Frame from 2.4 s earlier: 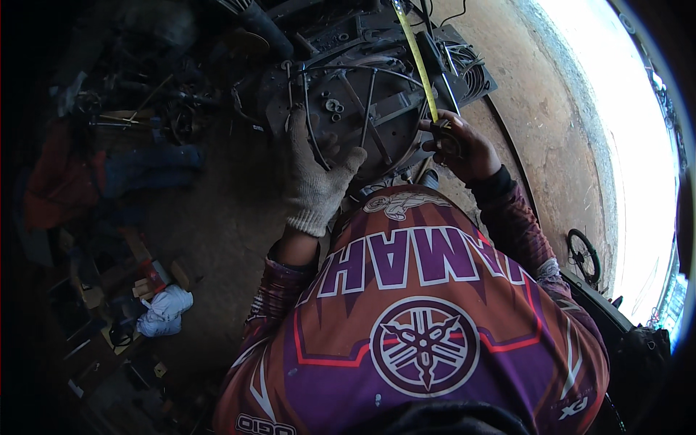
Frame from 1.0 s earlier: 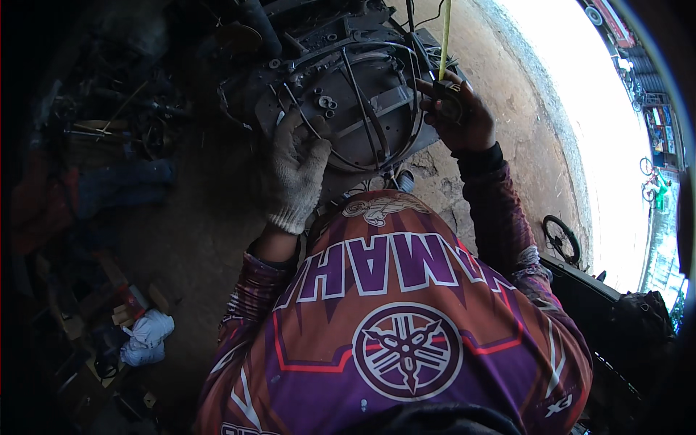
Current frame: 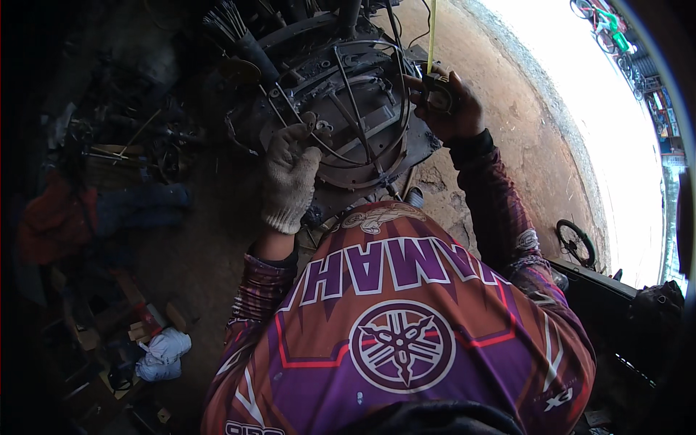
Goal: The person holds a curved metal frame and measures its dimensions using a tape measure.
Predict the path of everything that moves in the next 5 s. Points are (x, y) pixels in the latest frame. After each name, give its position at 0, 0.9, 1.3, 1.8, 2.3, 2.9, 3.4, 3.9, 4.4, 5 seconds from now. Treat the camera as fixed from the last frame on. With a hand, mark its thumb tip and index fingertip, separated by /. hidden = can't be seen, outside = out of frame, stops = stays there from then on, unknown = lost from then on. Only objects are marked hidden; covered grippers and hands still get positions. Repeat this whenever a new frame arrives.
curved metal wire frame: (348, 101) (340, 94) (339, 91) (339, 93) (339, 95) (343, 103) (343, 123) stops
tape measure with yellow blade: (437, 95) (437, 81) (434, 80) (431, 80) (430, 83) (433, 88) (427, 110) (420, 116) (418, 112) (418, 108)
left hand: (315, 148)/(310, 128) (306, 143)/(300, 119) (306, 140)/(299, 113) (307, 140)/(298, 113) (310, 143)/(303, 116) (317, 146)/(309, 121) (318, 157)/(307, 135) (326, 169)/(314, 151) (329, 172)/(318, 151) (332, 170)/(314, 150)
right hand: (457, 74)/(422, 65) (456, 61)/(422, 52) (445, 64)/(416, 52) (436, 67)/(412, 56) (449, 62)/(417, 55) (448, 67)/(418, 58) (444, 92)/(414, 81) (434, 93)/(405, 87) (428, 91)/(402, 85) (424, 89)/(399, 85)

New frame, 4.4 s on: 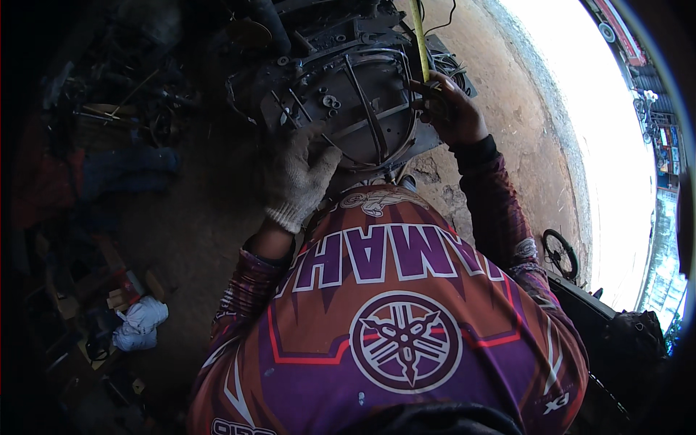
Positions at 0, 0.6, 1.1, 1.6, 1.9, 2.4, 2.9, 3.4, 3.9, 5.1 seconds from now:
tape measure with yellow blade: (434, 102) (435, 98) (453, 104) (444, 96) (449, 95) (464, 132) (463, 123) (460, 120) (462, 124) (453, 90)
left hand: (332, 150)/(322, 126) (335, 149)/(318, 125) (330, 148)/(311, 128) (328, 143)/(313, 128) (328, 124)/(304, 111) (317, 123)/(300, 104) (341, 126)/(323, 111) (328, 126)/(310, 108) (312, 127)/(300, 113) (327, 143)/(325, 134)
right hand: (448, 83)/(421, 72) (444, 79)/(417, 72) (455, 91)/(436, 84) (447, 86)/(430, 80) (455, 86)/(436, 79) (463, 142)/(447, 131) (460, 136)/(447, 120) (456, 133)/(444, 116) (459, 137)/(447, 120) (450, 105)/(438, 84)

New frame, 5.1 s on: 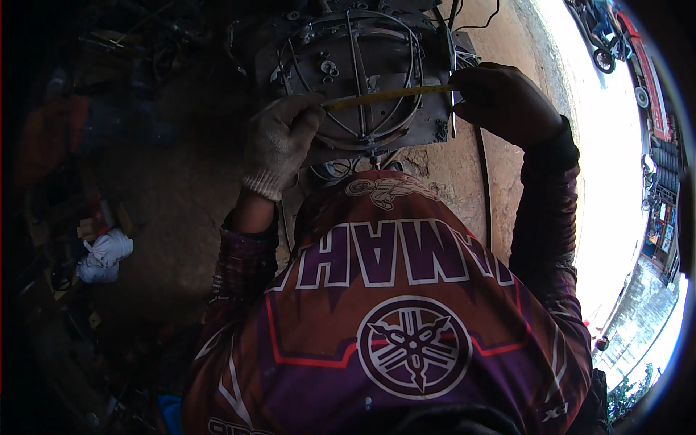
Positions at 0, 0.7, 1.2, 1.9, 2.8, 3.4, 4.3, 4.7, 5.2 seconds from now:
curved metal wire frame: (355, 78) (354, 80) (356, 79) (365, 78) (367, 22) outside outside outside outside
tape measure with yellow blade: (470, 91) (471, 92) (485, 100) (479, 124) (426, 112) (439, 119) stops
left hand: (315, 111)/(316, 100) (314, 111)/(316, 101) (293, 95)/(279, 75) (354, 69)/(277, 31) (332, 32)/(235, 17) outside outside outside outside
right hand: (461, 105)/(456, 80) (462, 105)/(457, 80) (478, 116)/(469, 92) (471, 127)/(473, 106) (416, 127)/(435, 90) outside/(439, 3) outside outside outside

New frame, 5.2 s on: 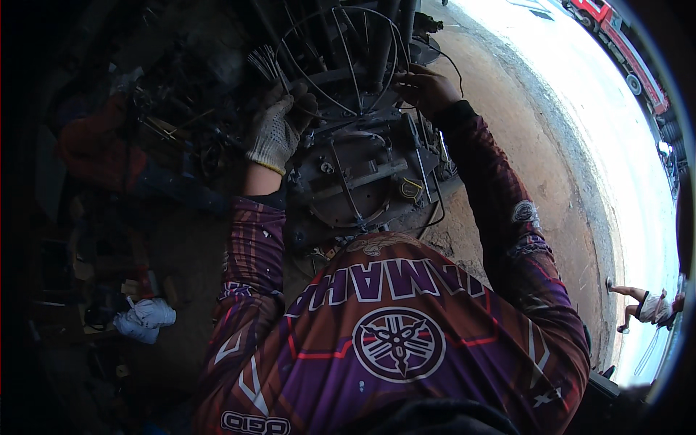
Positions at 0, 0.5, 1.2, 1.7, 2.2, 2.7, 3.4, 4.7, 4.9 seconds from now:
curved metal wire frame: (341, 63) (345, 67) (346, 71) (344, 72) (346, 71) (346, 71) (344, 76) (326, 131) (319, 133)
tape measure with yellow blade: (410, 189) (410, 189) (410, 189) (410, 189) (410, 189) (410, 189) (410, 189) (398, 167) (402, 179)
left hand: (288, 97)/(289, 80) (290, 99)/(291, 82) (290, 104)/(293, 88) (289, 106)/(293, 90) (291, 105)/(293, 89) (291, 106)/(291, 88) (285, 98)/(294, 88) (294, 133)/(265, 117) (289, 137)/(265, 118)
right hand: (402, 85)/(392, 78) (407, 89)/(402, 70) (405, 94)/(401, 75) (409, 94)/(400, 75) (414, 86)/(407, 75) (414, 83)/(408, 72) (414, 92)/(407, 78) (392, 168)/(401, 140) (398, 190)/(410, 156)

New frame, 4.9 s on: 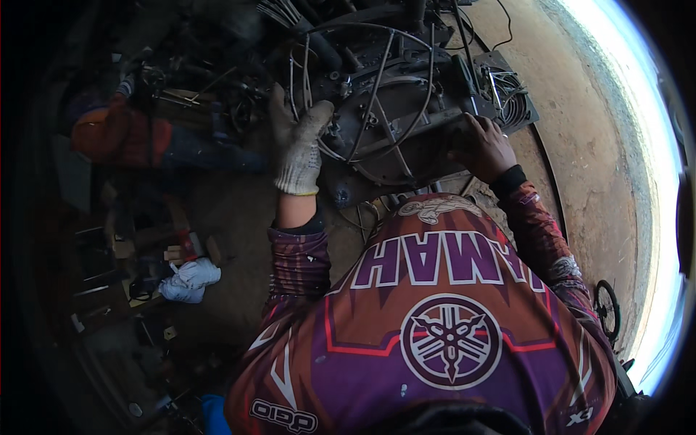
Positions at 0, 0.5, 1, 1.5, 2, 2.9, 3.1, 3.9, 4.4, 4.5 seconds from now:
curved metal wire frame: (364, 92) (377, 110) (391, 130) (392, 125) (401, 134) (391, 118) (373, 114) (388, 116) (391, 122) (391, 122)
tape measure with yellow blade: (462, 141) (469, 141) (462, 141) (443, 175) (489, 178) (489, 148) (498, 152) (499, 155) (504, 161) (504, 161)
left hand: (327, 103)/(292, 81) (344, 114)/(300, 91) (370, 132)/(333, 103) (426, 167)/(428, 159) (404, 144)/(378, 103) (369, 148)/(313, 88) (354, 142)/(293, 87) (367, 150)/(298, 87) stops
right hand: (457, 153)/(470, 114) (468, 156)/(463, 127) (463, 154)/(457, 109) (442, 194)/(443, 125) (483, 190)/(477, 171) (485, 160)/(474, 142) (496, 161)/(484, 140) (494, 165)/(484, 137) (497, 174)/(488, 142) (498, 174)/(488, 143)

